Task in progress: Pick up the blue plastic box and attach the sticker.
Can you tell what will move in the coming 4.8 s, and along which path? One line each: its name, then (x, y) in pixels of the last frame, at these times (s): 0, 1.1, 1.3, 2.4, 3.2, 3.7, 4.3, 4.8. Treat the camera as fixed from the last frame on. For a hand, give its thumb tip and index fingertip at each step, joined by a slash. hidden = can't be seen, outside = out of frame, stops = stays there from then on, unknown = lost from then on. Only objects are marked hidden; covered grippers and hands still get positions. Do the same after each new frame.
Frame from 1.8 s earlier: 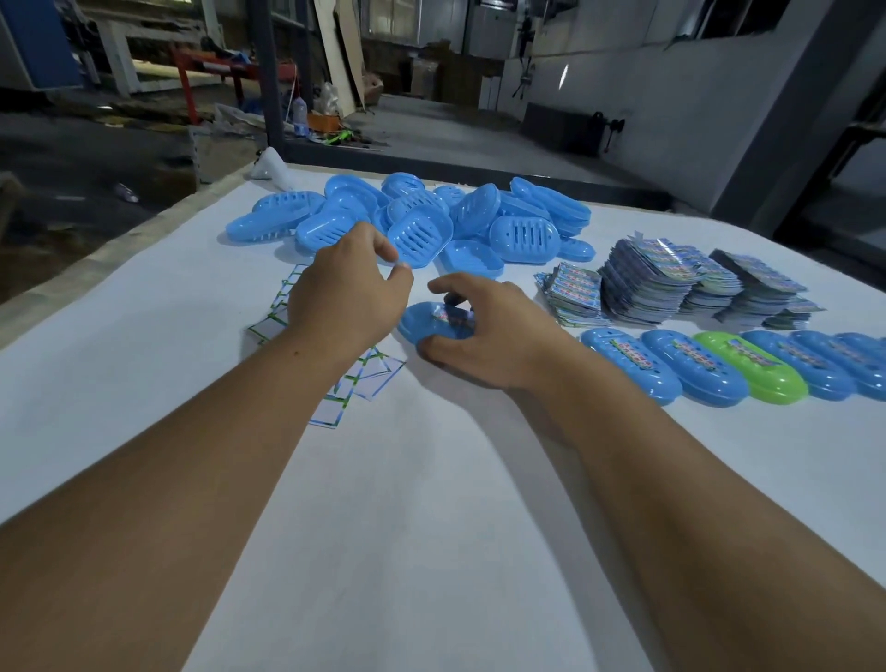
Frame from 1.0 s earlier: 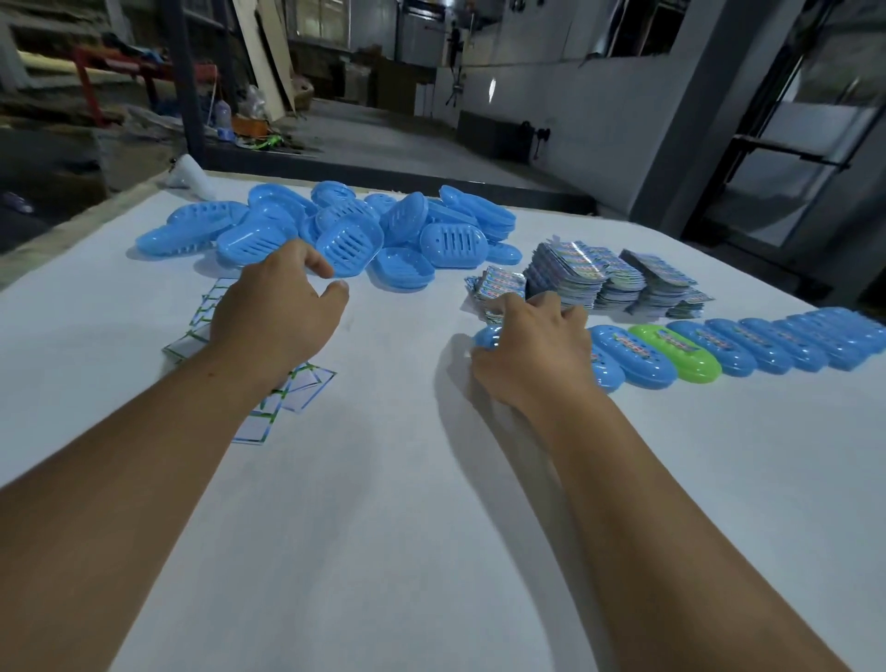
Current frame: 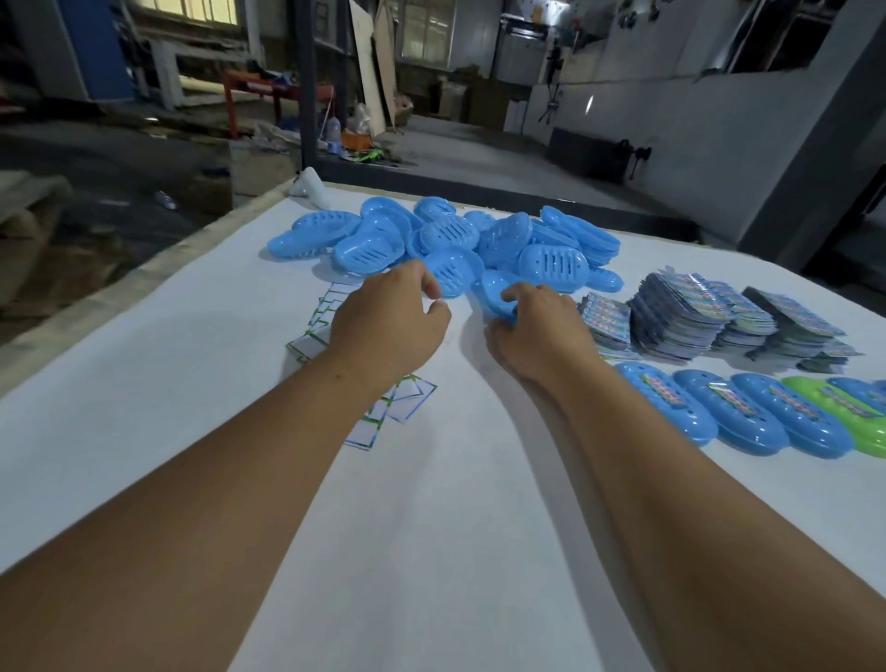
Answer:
blue plastic soap box: (501, 294) (479, 346) stops
colorful sticker sheet: hidden hidden (582, 310) (520, 292) (492, 322) (490, 291) (508, 284) (496, 311)
small colorful sticker: hidden hidden hidden hidden (488, 281) (463, 262) (513, 249) (485, 270)
small colorful sticker: hidden hidden hidden hidden (489, 307) (479, 282) (504, 271) (489, 297)
left hand: (440, 300)/(433, 291) (481, 367)/(475, 313) (484, 370)/(475, 316) (453, 255)/(463, 309) (461, 278)/(465, 294) (450, 270)/(441, 263) (483, 282)/(486, 296) (450, 265)/(460, 288)
right hand: (500, 322)/(505, 299) (547, 313)/(549, 334) (599, 332)/(599, 329) (485, 293)/(486, 290) (508, 276)/(528, 276) (487, 294)/(512, 272) (515, 272)/(520, 265) (501, 278)/(508, 266)

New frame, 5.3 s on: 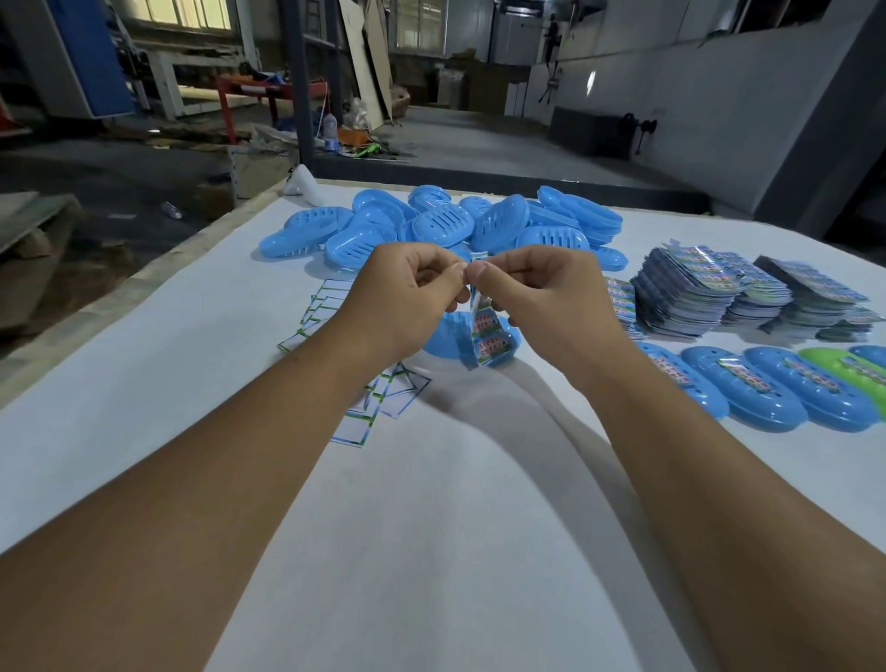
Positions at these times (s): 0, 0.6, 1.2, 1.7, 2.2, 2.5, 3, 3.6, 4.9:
colorful sticker sheet: (487, 316) (478, 308) (453, 299) (416, 309) (349, 349) (326, 342) stops
small colorful sticker: (476, 266) (485, 267) (493, 266) (510, 269) (495, 283) (477, 286) (475, 289) (470, 282) (471, 323)
small colorful sticker: (478, 288) (476, 294) (455, 287) (421, 295) (358, 345) hidden hidden hidden hidden
left hand: (461, 265)/(473, 279) (446, 255)/(447, 272) (416, 245)/(416, 265) (387, 254)/(383, 278) (332, 301)/(299, 299) (466, 276)/(460, 290) (472, 282)/(481, 301) (468, 249)/(452, 275) (461, 316)/(444, 327)
right hand: (471, 261)/(475, 271) (495, 262)/(487, 286) (519, 265)/(507, 285) (531, 270)/(519, 279) (509, 282)/(499, 293) (494, 286)/(497, 303) (484, 285)/(488, 305) (478, 253)/(484, 292) (476, 315)/(512, 333)

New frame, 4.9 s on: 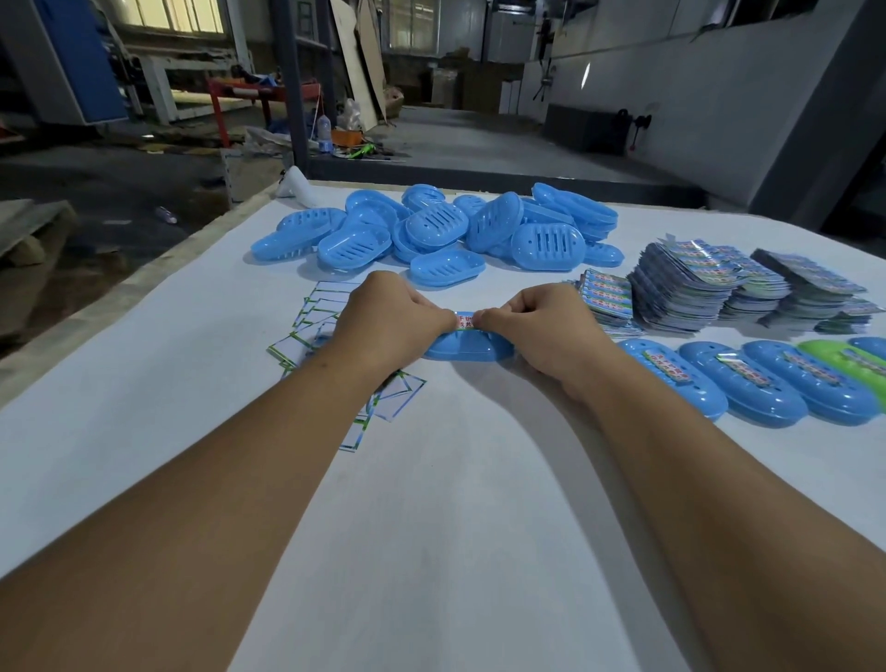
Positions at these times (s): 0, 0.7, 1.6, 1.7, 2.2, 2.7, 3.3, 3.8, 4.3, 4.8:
blue plastic soap box: (468, 339) (468, 343) (467, 338) (467, 336) (494, 342) (590, 361) (668, 375) stops
blue plastic soap box: (446, 266) (446, 266) (446, 266) (446, 266) (446, 266) (446, 266) (446, 266) (446, 266) (451, 259) (476, 278)
small colorful sticker: (465, 321) (469, 322) (465, 321) (467, 324) (495, 333) hidden hidden (657, 365) stops
left hand: (455, 316)/(438, 327) (460, 311)/(433, 324) (454, 292)/(426, 293) (439, 271)/(421, 284) (434, 262)/(419, 272) (440, 274)/(425, 282) (384, 264)/(388, 264) (374, 269)/(374, 267) (425, 277)/(427, 274) (433, 242)/(437, 267)
right hand: (471, 314)/(507, 332) (475, 308)/(496, 329) (479, 300)/(507, 313) (487, 289)/(500, 293) (455, 351)/(471, 302) (550, 359)/(583, 351) (553, 331)/(552, 307) (497, 304)/(493, 287) (501, 296)/(497, 278) (462, 332)/(487, 240)

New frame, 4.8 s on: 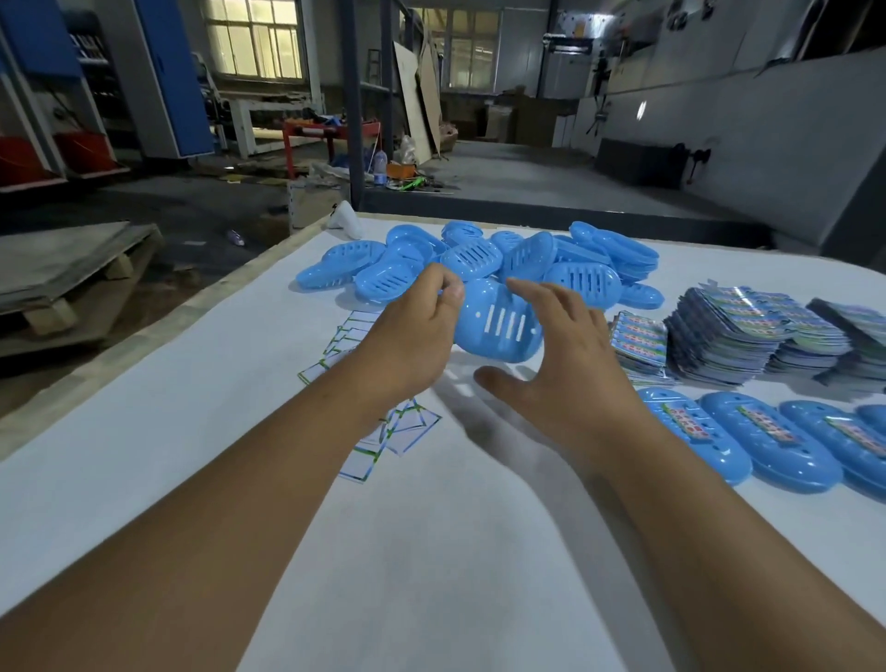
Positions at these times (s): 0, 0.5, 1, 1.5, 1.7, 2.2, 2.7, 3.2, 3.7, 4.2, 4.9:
blue plastic soap box: (494, 320) (486, 361) (484, 372) stops
colorful sticker sheet: (342, 375) (342, 375) (364, 384) (397, 357) (453, 355) (482, 350) (491, 347) (481, 353) (458, 341) (445, 337) (423, 341)
small colorful sticker: hidden hidden (371, 379) (409, 344) (458, 340) (483, 335) (490, 334) (486, 335) (488, 331) (491, 327) (510, 332)
left hand: (456, 282)/(459, 306) (391, 309)/(370, 319) (404, 353)/(359, 328) (420, 306)/(411, 290) (465, 310)/(454, 287) (456, 320)/(457, 291) (475, 327)/(469, 286) (476, 327)/(471, 295) (432, 303)/(450, 305) (412, 292)/(442, 303) (390, 292)/(417, 302)
right hand: (480, 371)/(511, 282) (474, 377)/(495, 329) (477, 386)/(499, 338) (485, 360)/(506, 322) (483, 332)/(494, 314) (499, 329)/(517, 306) (494, 327)/(521, 342) (494, 332)/(485, 351) (505, 333)/(497, 354) (509, 334)/(501, 355) (529, 332)/(519, 343)

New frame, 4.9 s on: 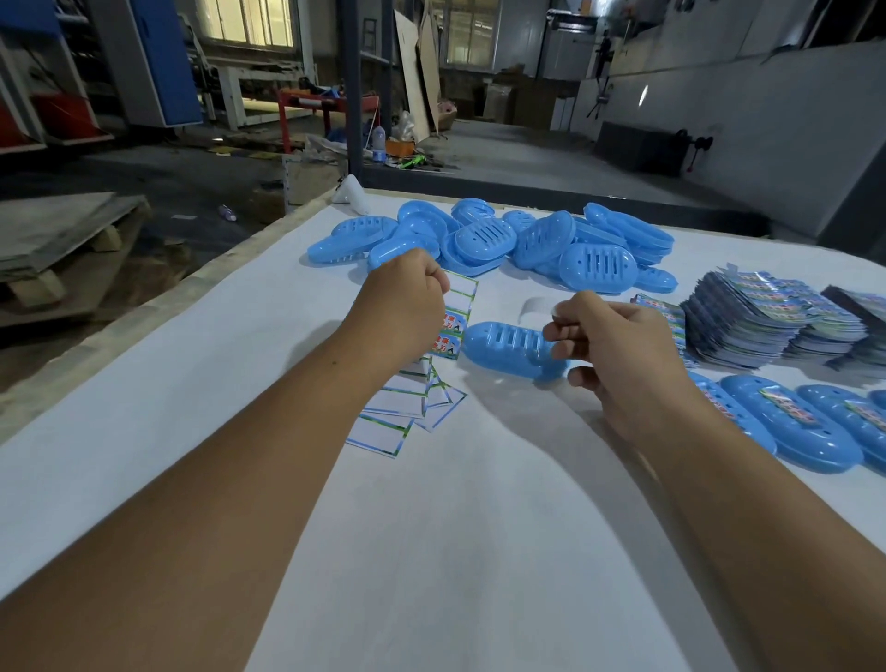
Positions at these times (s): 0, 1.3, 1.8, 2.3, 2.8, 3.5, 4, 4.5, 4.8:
colorful sticker sheet: (450, 317) hidden hidden hidden (392, 347) stops
small colorful sticker: (540, 310) (528, 323) (523, 311) (530, 319) (521, 337) stops
left hand: (415, 267)/(441, 279) (527, 311)/(525, 327) (515, 285)/(505, 299) (526, 306)/(505, 323) (510, 322)/(496, 336) (509, 329)/(494, 344) (516, 321)/(494, 333) (492, 284)/(480, 285) (484, 277)/(477, 279)
right hand: (559, 311)/(550, 322) (538, 319)/(533, 337) (534, 307)/(535, 334) (538, 310)/(559, 350) (535, 332)/(564, 363) (532, 329)/(551, 352) (526, 331)/(550, 359) (544, 314)/(549, 315) (496, 343)/(507, 320)

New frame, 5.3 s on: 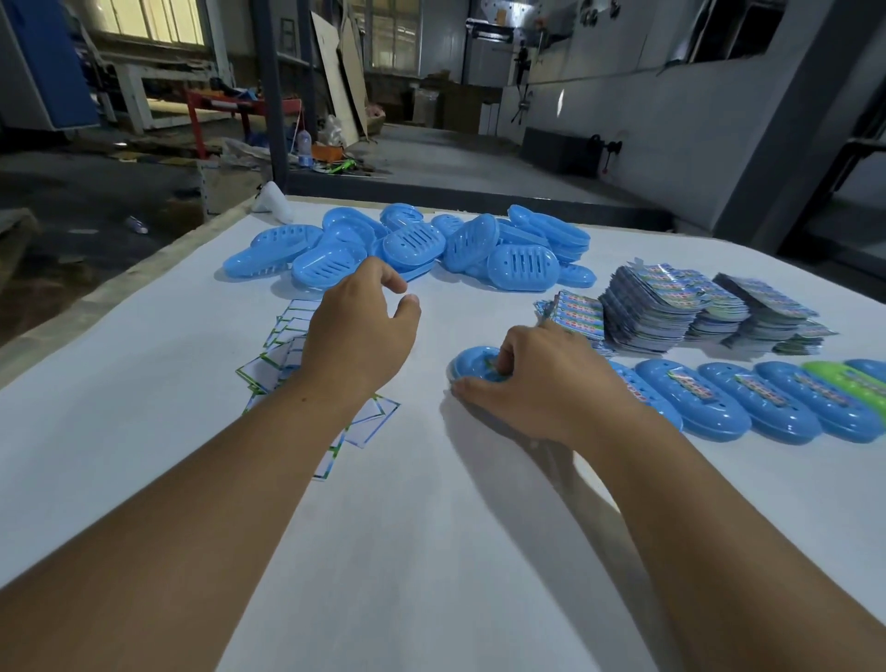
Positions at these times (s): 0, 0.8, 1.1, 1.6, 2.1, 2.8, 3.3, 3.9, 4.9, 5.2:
blue plastic soap box: (491, 369) (582, 394) (620, 395) stops
blue plastic soap box: (327, 265) (327, 265) (327, 265) (327, 263) (385, 272) (440, 360) (438, 367) stops
colorful sticker sheet: (292, 358) (292, 358) (292, 358) (292, 358) (292, 358) (315, 386) (309, 359) (393, 326) (436, 318) (431, 320)
small colorful sticker: (494, 363) (573, 379) (607, 386) (607, 386) (607, 386) (607, 386) (607, 386) (607, 386) hidden hidden
left hand: (411, 289)/(398, 283) (415, 304)/(407, 307) (410, 309)/(402, 325) (318, 282)/(313, 280) (350, 233)/(353, 262) (350, 322)/(312, 319) (340, 357)/(309, 306) (390, 306)/(411, 291) (419, 317)/(395, 293) (431, 324)/(406, 302)
right hand: (456, 376)/(506, 372) (548, 377)/(557, 358) (459, 354)/(469, 350) (454, 339)/(452, 326) (452, 337)/(458, 291) (433, 384)/(439, 323) (425, 391)/(437, 333) (445, 323)/(453, 296) (461, 315)/(480, 305) (439, 325)/(443, 346)

